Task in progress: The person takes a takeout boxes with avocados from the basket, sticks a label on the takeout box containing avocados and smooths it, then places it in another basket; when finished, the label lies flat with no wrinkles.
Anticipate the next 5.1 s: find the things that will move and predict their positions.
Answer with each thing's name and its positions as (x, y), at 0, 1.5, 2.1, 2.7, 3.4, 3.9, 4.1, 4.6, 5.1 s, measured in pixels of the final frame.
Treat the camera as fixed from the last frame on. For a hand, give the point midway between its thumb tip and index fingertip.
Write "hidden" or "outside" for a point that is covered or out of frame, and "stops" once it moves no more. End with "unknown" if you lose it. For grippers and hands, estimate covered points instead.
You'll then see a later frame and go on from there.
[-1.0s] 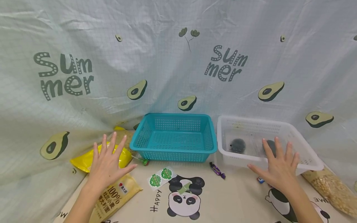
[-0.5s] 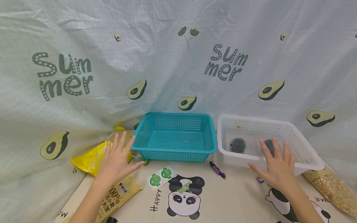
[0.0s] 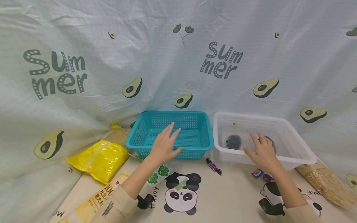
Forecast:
clear takeout box with avocado: (234, 139) (238, 139) (236, 131) (207, 153) (188, 181) stops
round green label: (163, 170) (163, 170) (163, 170) (163, 170) (163, 170) (163, 170) (163, 171) (161, 168) (184, 174)
round green label: (152, 178) (152, 178) (152, 178) (152, 178) (152, 178) (152, 178) (153, 177) (151, 175) (169, 182)
white label backing sheet: (158, 174) (158, 174) (158, 174) (158, 174) (158, 174) (158, 174) (158, 173) (156, 172) (177, 177)
left hand: (179, 138) (233, 142) (231, 133) (200, 166) (178, 190) (158, 169) (158, 170) (157, 168) (179, 174)
right hand: (245, 140) (240, 134) (244, 124) (220, 154) (199, 178) (201, 174) (202, 174) (202, 173) (188, 170)

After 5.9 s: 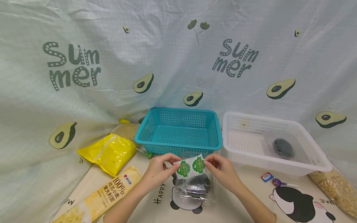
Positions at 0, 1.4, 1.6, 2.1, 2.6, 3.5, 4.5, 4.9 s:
clear takeout box with avocado: (196, 182) (196, 182) (196, 182) (196, 182) (196, 182) (196, 182) (194, 173) (181, 134)
round green label: (199, 165) (202, 164) (199, 164) (197, 166) (196, 168) (195, 170) (194, 167) (182, 129)
round green label: (184, 168) hidden hidden (153, 175) stops
white label backing sheet: (190, 167) (162, 166) (160, 168) (156, 170) stops
left hand: (179, 163) (161, 165) (182, 161) (192, 162) (192, 166) (190, 177) (179, 174) (166, 139)
right hand: (202, 164) (205, 163) (202, 163) (200, 166) (199, 168) (196, 177) (205, 173) (192, 137)

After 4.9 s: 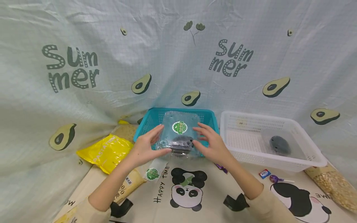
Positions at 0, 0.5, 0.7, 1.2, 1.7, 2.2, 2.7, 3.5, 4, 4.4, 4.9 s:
clear takeout box with avocado: (180, 133) (166, 125) (164, 130) (164, 134) stops
clear takeout box with avocado: (278, 143) (278, 143) (278, 143) (278, 143) (278, 143) (278, 143) (280, 143) (247, 140) (244, 135) (241, 129) (214, 142)
round green label: (180, 128) (166, 118) (164, 125) (163, 130) stops
left hand: (165, 138) (152, 128) (151, 133) (153, 138) (162, 132) (207, 129) (241, 141) (240, 142) (243, 139) (238, 130) (204, 149)
right hand: (190, 136) (173, 123) (170, 128) (169, 135) (184, 130) (248, 129) (285, 140) (248, 140) (249, 135) (250, 128) (226, 146)

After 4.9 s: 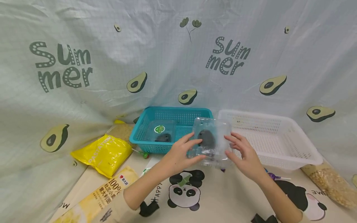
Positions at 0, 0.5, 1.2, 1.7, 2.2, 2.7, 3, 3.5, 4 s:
clear takeout box with avocado: (211, 142) (191, 177) (186, 179) stops
round green label: (147, 172) (147, 172) (147, 172) (150, 174) (165, 170) (185, 172) (186, 170) (186, 173) (191, 170)
white label backing sheet: (150, 167) (150, 167) (150, 167) (153, 169) (169, 168) (185, 170) (187, 168) (187, 170) (167, 162)
left hand: (202, 149) (178, 188) (159, 170) (149, 167) (163, 164) (183, 166) (179, 163) (176, 168) (153, 159)
right hand: (224, 145) (203, 179) (202, 174) (203, 173) (197, 172) (188, 169) (190, 167) (190, 170) (195, 167)

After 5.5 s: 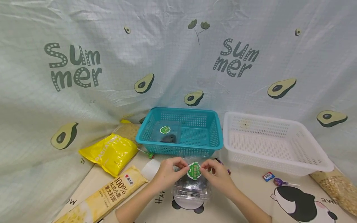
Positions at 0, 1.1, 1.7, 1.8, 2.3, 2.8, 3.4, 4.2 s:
clear takeout box with avocado: (192, 181) (192, 181) (192, 181) (192, 181) (192, 178) (192, 183) (195, 139) hidden
round green label: (194, 171) (192, 170) (192, 171) (192, 171) (192, 171) (193, 176) (196, 134) hidden
left hand: (187, 167) (186, 166) (189, 176) (188, 176) (182, 179) (181, 189) (183, 146) unknown
right hand: (198, 169) (196, 169) (192, 172) (193, 173) (202, 173) (204, 183) (206, 143) unknown

